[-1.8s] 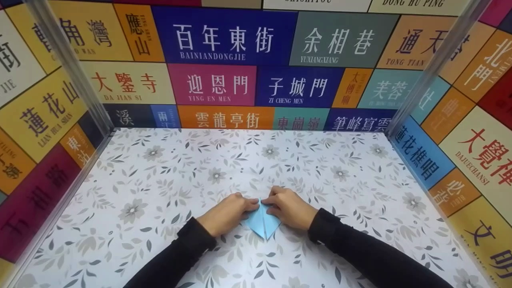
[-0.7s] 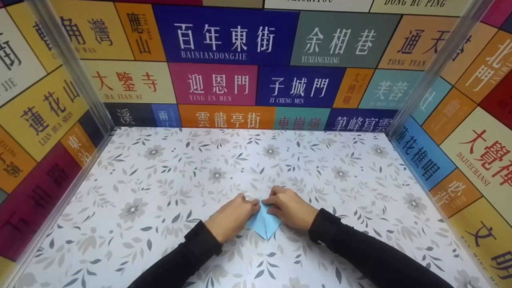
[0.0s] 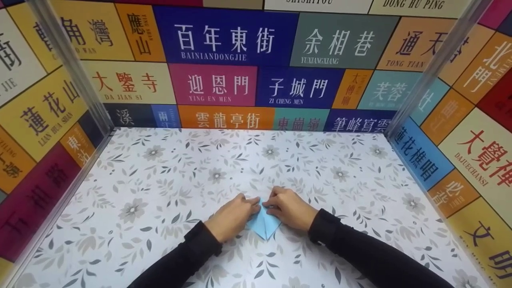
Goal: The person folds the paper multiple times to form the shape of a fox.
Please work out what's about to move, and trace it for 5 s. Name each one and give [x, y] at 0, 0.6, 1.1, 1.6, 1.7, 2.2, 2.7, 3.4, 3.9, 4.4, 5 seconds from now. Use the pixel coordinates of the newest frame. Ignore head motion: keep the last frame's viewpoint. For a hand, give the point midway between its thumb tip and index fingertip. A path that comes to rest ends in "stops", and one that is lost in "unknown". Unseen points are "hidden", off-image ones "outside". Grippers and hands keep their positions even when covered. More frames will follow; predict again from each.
left hand: [260, 208] [260, 208] [262, 210] [262, 209] [263, 208] [260, 210] [260, 207] [261, 201] [263, 198] [259, 201] [256, 204]

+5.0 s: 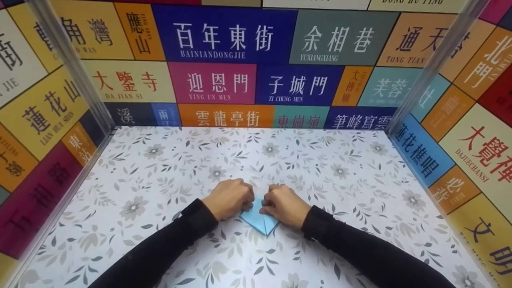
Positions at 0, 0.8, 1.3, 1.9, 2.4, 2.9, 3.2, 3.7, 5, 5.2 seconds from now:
left hand: [256, 201] [246, 205] [243, 206] [249, 208] [252, 208] [258, 206] stops

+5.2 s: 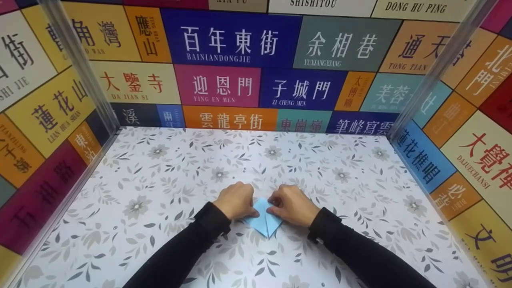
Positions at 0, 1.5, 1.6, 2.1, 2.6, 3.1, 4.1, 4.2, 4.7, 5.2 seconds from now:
light blue origami paper: [263, 218] [262, 210] [261, 210] [261, 204] [261, 196] [263, 188] [265, 185] [265, 186] [265, 186] [264, 193]
left hand: [259, 207] [258, 198] [258, 197] [257, 190] [258, 183] [259, 176] [256, 176] [256, 177] [257, 181] [254, 190]
right hand: [274, 202] [276, 199] [277, 199] [277, 194] [278, 189] [282, 182] [281, 179] [280, 181] [282, 182] [283, 188]

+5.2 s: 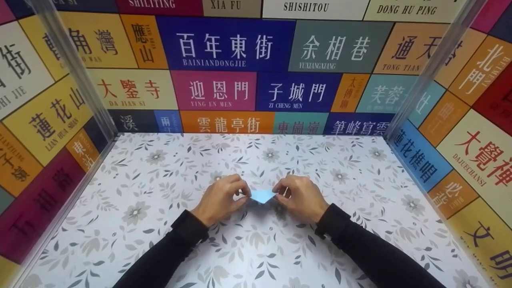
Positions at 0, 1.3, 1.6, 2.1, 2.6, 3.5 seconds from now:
light blue origami paper: [262, 196] [261, 207] stops
left hand: [252, 194] [255, 208] [255, 207] [256, 204] [256, 198] [237, 174]
right hand: [281, 191] [279, 206] [279, 206] [278, 203] [278, 199] [286, 187]

